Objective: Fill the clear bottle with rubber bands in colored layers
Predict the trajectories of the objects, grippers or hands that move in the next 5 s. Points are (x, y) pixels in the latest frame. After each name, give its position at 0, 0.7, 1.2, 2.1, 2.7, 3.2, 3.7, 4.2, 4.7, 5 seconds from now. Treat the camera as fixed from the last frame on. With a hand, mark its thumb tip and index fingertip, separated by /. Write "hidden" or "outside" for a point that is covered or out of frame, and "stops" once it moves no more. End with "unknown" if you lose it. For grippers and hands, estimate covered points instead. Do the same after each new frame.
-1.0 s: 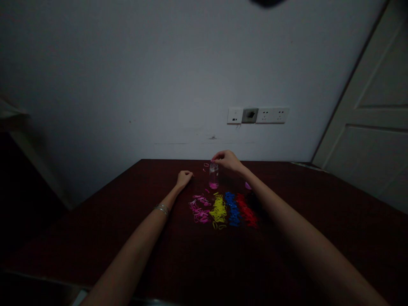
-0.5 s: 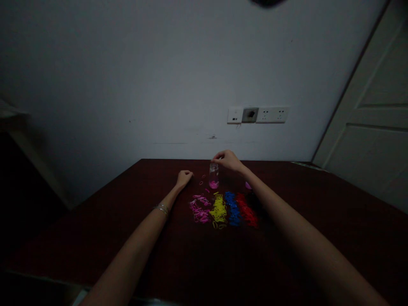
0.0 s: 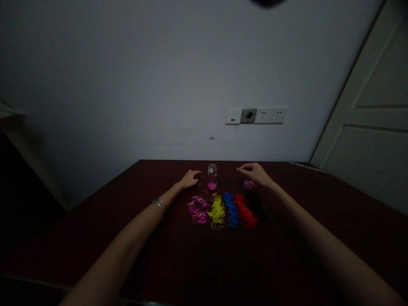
pink rubber band: (200, 184) (200, 184) (201, 184) (210, 156) hidden hidden hidden hidden hidden hidden
right hand: (238, 169)/(238, 173) (255, 189)/(253, 190) (255, 189)/(252, 191) (257, 188)/(254, 188) (256, 188)/(253, 189) (255, 187)/(252, 187) (209, 195)/(204, 196) (196, 187)/(194, 188) (197, 188)/(194, 187) (203, 193)/(198, 195)

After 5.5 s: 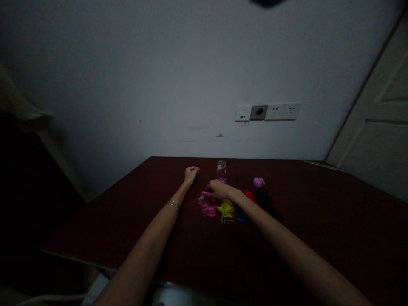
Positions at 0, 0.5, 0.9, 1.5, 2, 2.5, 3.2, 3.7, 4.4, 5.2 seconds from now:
bunch of pink rubber bands: (208, 193) (207, 194) (206, 177) (221, 157) (221, 159) hidden hidden hidden hidden hidden
bunch of pink rubber bands: hidden hidden hidden hidden hidden hidden hidden hidden (215, 188) (205, 195)
left hand: (196, 170)/(200, 170) (196, 170)/(200, 170) (197, 170)/(200, 170) (196, 171)/(200, 170) (197, 170)/(200, 171) (197, 170)/(200, 171) (198, 188)/(200, 185) (204, 185)/(205, 185) (212, 189)/(214, 189) (200, 199)/(209, 195)
right hand: (210, 195)/(208, 196) (211, 194)/(207, 195) (208, 177)/(203, 177) (221, 155)/(219, 155) (221, 160)/(220, 159) (221, 161)/(221, 159) (264, 176)/(261, 174) (272, 182)/(267, 180) (268, 183)/(263, 182) (266, 184)/(261, 182)

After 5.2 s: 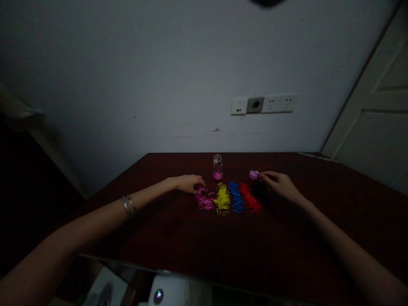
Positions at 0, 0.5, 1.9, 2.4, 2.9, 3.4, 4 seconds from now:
bunch of pink rubber bands: (201, 189) (199, 188) (217, 153) (216, 156) hidden hidden hidden
left hand: (197, 193)/(205, 189) (196, 193)/(200, 192) (214, 155)/(217, 155) (215, 157)/(219, 157) (214, 149)/(215, 152) (191, 164)/(192, 166) (192, 164)/(193, 167)
right hand: (261, 176)/(257, 175) (261, 176)/(257, 177) (261, 177)/(256, 178) (260, 177)/(256, 179) (260, 178)/(257, 181) (258, 181)/(255, 183) (208, 196)/(201, 189)

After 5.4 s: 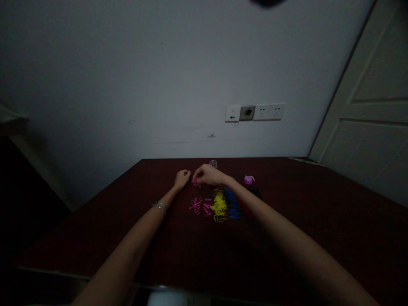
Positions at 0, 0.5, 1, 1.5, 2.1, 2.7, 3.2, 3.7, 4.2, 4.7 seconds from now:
bunch of pink rubber bands: (196, 183) (210, 157) (210, 158) (209, 161) hidden hidden hidden hidden hidden hidden
pink rubber band: hidden hidden hidden hidden (208, 183) (208, 183) (206, 182) (203, 157) (211, 158) hidden
pink rubber band: hidden hidden hidden hidden hidden (218, 187) (220, 182) (221, 158) (214, 158) hidden
left hand: (190, 172)/(191, 175) (190, 172)/(191, 175) (190, 172)/(191, 176) (190, 172)/(191, 175) (192, 173)/(192, 175) (208, 185)/(207, 183) (205, 183)/(206, 183) (202, 157)/(203, 159) (211, 162)/(211, 162) (197, 158)/(197, 160)
right hand: (199, 182)/(192, 182) (212, 156)/(208, 156) (212, 159)/(208, 158) (212, 159)/(209, 158) (222, 182)/(220, 183) (221, 189)/(219, 190) (223, 182)/(221, 184) (222, 158)/(221, 160) (215, 157)/(214, 160) (211, 173)/(211, 158)

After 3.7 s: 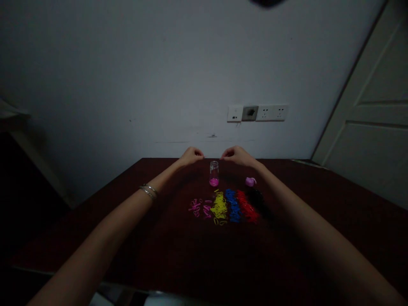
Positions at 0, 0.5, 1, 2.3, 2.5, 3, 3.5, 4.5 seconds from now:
clear bottle: (214, 173) (214, 173) (215, 173) (206, 177) stops
bunch of pink rubber bands: hidden hidden hidden hidden (207, 209) (207, 209) (207, 208) (203, 199)
left hand: (203, 158)/(203, 159) (212, 162)/(212, 163) (198, 158)/(198, 160) (191, 169)/(192, 173) (190, 169)/(192, 173) (185, 195)/(185, 192) (194, 216)/(201, 201) (188, 184)/(189, 184)
right hand: (223, 159)/(223, 161) (216, 158)/(215, 161) (211, 174)/(212, 158) (203, 182)/(207, 159) (210, 176)/(213, 154) (211, 209)/(205, 198) (209, 217)/(200, 201) (208, 204)/(198, 200)

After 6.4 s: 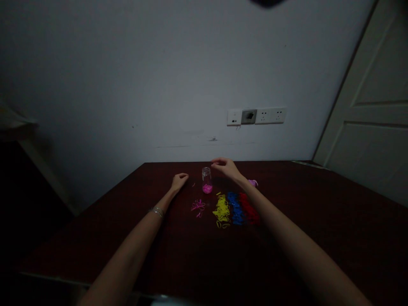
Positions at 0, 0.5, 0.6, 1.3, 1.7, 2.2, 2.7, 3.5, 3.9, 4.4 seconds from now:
bunch of pink rubber bands: (198, 204) (198, 204) (198, 204) (199, 205) (200, 205) (199, 197) (196, 171) (205, 164) (206, 166) hidden
left hand: (188, 177)/(189, 177) (196, 185)/(193, 185) (196, 185)/(193, 185) (200, 208)/(200, 203) (199, 210)/(202, 207) (196, 201)/(201, 200) (194, 172)/(197, 172) (203, 166)/(206, 166) (204, 166)/(207, 166) (203, 159)/(203, 162)
right hand: (212, 166)/(211, 163) (238, 183)/(235, 181) (239, 184)/(235, 182) stops

